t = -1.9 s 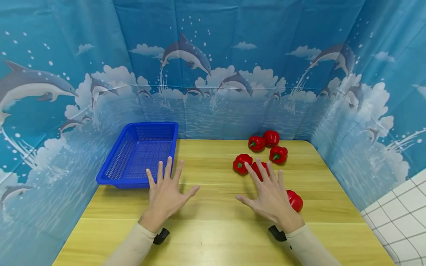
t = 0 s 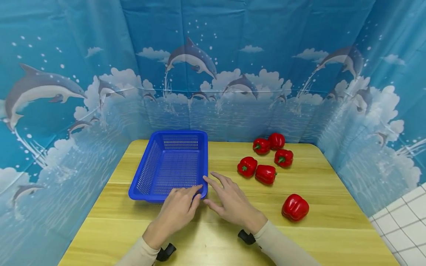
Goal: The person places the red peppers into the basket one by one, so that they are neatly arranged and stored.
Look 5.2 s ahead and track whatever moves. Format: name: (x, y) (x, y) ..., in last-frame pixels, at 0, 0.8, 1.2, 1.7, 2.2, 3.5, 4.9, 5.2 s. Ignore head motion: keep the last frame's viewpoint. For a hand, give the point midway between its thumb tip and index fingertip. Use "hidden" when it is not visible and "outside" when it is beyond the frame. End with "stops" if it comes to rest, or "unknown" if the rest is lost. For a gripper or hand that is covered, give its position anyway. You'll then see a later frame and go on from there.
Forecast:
blue plastic basket: (173, 166) (182, 167) (192, 169) (206, 172) stops
red bell pepper: (296, 208) (296, 208) (296, 208) (296, 208) (296, 208) (295, 207) (256, 176) (250, 168)
left hand: (207, 190) (197, 181) (176, 173) (185, 177) stops
right hand: (210, 188) (215, 192) (224, 195) (240, 199) (245, 199) (297, 199) (261, 174) (256, 167)

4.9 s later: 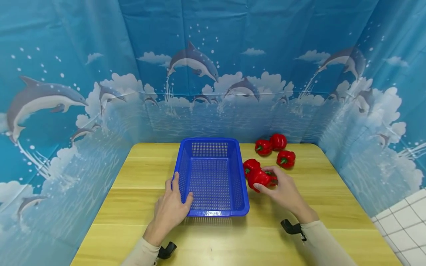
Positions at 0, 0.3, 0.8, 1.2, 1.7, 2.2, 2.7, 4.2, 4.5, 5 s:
red bell pepper: (260, 180) (255, 172) (249, 163) (238, 159) (225, 153) (215, 151) (206, 151) (196, 155) stops
right hand: (265, 177) (259, 170) (251, 162) (242, 159) (229, 153) (220, 150) (210, 148) (202, 153) (203, 151) (207, 148)

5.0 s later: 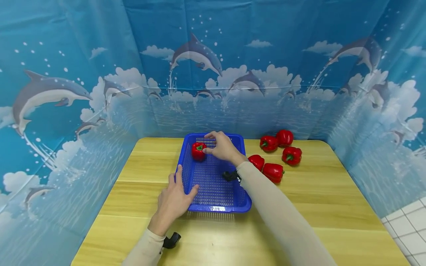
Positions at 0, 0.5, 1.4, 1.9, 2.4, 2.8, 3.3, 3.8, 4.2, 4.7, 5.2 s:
right hand: (210, 144) (220, 144) (248, 150) (257, 158) (257, 165) (257, 164) (257, 166) (259, 163) (259, 162) (261, 159) (262, 155)

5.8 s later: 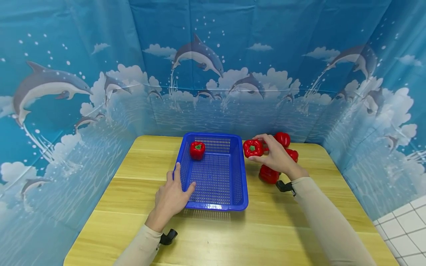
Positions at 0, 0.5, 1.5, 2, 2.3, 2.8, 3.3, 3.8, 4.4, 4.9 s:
red bell pepper: (254, 149) (248, 144) (227, 141) (218, 141) (214, 140) (213, 147) (213, 149) stops
right hand: (258, 149) (253, 144) (232, 139) (224, 139) (220, 138) (218, 144) (218, 146) (220, 146) stops

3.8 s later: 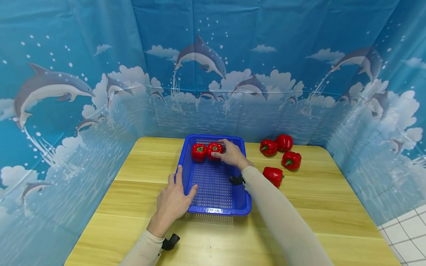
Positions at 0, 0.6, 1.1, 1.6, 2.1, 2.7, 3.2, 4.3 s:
right hand: (222, 147) (222, 147) (223, 145) (226, 144) (232, 147) (244, 155) (257, 160) (275, 174)

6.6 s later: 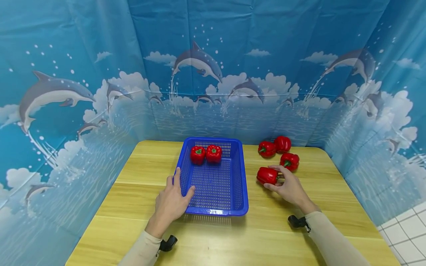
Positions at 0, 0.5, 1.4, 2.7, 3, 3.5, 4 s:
red bell pepper: (268, 176) (264, 173) (256, 170) (224, 158) (218, 158) (211, 157) (203, 158)
right hand: (274, 175) (271, 173) (263, 168) (234, 157) (228, 156) (221, 155) (212, 157)

